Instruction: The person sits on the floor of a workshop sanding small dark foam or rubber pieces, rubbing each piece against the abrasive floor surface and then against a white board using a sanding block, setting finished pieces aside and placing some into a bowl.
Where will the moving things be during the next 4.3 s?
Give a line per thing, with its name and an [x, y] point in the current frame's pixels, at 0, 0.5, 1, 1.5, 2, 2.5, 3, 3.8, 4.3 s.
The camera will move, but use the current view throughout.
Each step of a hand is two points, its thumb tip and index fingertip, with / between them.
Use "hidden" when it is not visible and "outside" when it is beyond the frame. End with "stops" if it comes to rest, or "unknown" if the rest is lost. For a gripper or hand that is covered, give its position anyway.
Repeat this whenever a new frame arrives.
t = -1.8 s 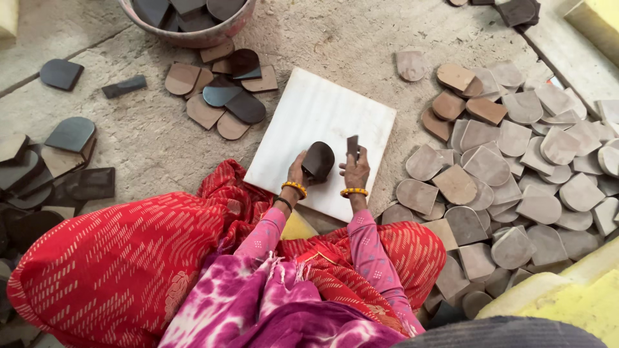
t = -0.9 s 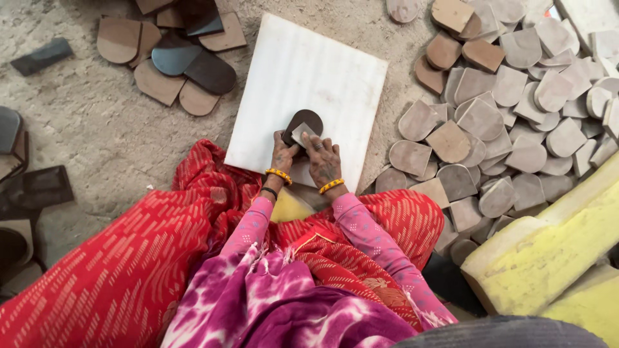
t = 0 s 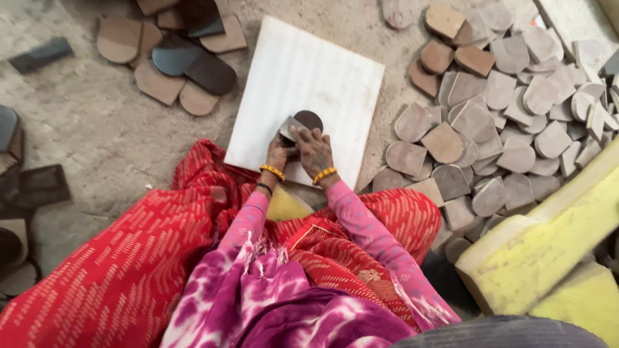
rectangular grey sanding block: [294, 131] [296, 136] [303, 140] [308, 144] [314, 133] [315, 124] [316, 120] [310, 123] [304, 110]
right hand: [305, 145]/[298, 126] [308, 146]/[300, 126] [308, 147]/[304, 127] [314, 154]/[312, 132] [317, 150]/[315, 132] [317, 145]/[317, 128] [315, 141]/[316, 126] [314, 142]/[309, 120] [309, 130]/[304, 110]

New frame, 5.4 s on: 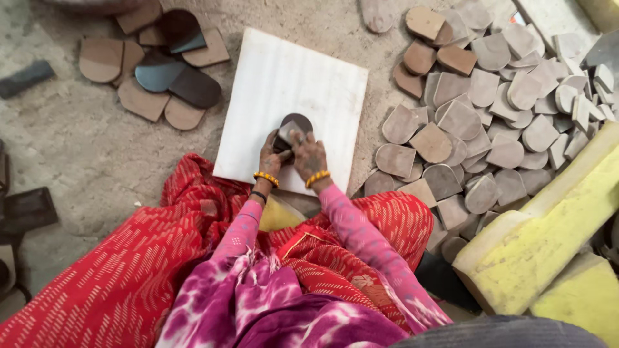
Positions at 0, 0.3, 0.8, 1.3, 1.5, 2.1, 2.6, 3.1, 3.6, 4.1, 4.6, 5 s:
rectangular grey sanding block: [292, 134] [298, 115] [302, 119] [310, 139] [311, 146] [308, 150] [312, 137] stops
left hand: [291, 149]/[281, 125] [289, 152]/[278, 129] [290, 153]/[280, 130] [289, 147]/[277, 123] [285, 139]/[278, 127] [289, 147]/[282, 143] [291, 142]/[282, 135] [293, 144]/[285, 137] [295, 146]/[288, 143] [297, 145]/[287, 139] [298, 141]/[285, 133] [297, 144]/[290, 140]
right hand: [303, 147]/[296, 127] [301, 132]/[295, 114] [305, 137]/[301, 115] [314, 158]/[313, 139] [311, 165]/[314, 147] [313, 161]/[313, 140] [318, 149]/[312, 131] [317, 142]/[312, 126] [320, 145]/[316, 130] stops

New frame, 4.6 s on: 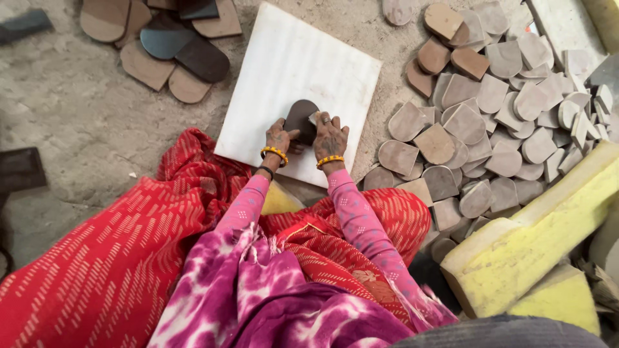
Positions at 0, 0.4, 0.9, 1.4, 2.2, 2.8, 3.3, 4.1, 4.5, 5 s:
dark brown arch-shaped piece: [302, 120] [302, 120] [302, 118] [303, 119] [301, 120] [298, 118] [295, 126] [287, 146] [288, 150] [295, 131]
rectangular grey sanding block: [317, 120] [318, 124] [321, 117] [320, 118] [314, 118] [305, 118] [339, 132] [325, 129] [326, 128] [338, 130]
left hand: [300, 128]/[287, 118] [298, 131]/[291, 126] [298, 130]/[291, 122] [298, 132]/[291, 123] [299, 134]/[287, 128] [296, 135]/[286, 125] [284, 145]/[273, 153] [288, 132]/[279, 125] [289, 133]/[283, 131] [283, 128]/[284, 113]
right hand: [322, 133]/[319, 117] [324, 136]/[320, 120] [326, 132]/[322, 118] [324, 135]/[321, 119] [317, 138]/[318, 115] [309, 130]/[312, 107] [336, 113]/[342, 113] [326, 118]/[335, 121] [328, 117]/[337, 120] [337, 116]/[344, 110]

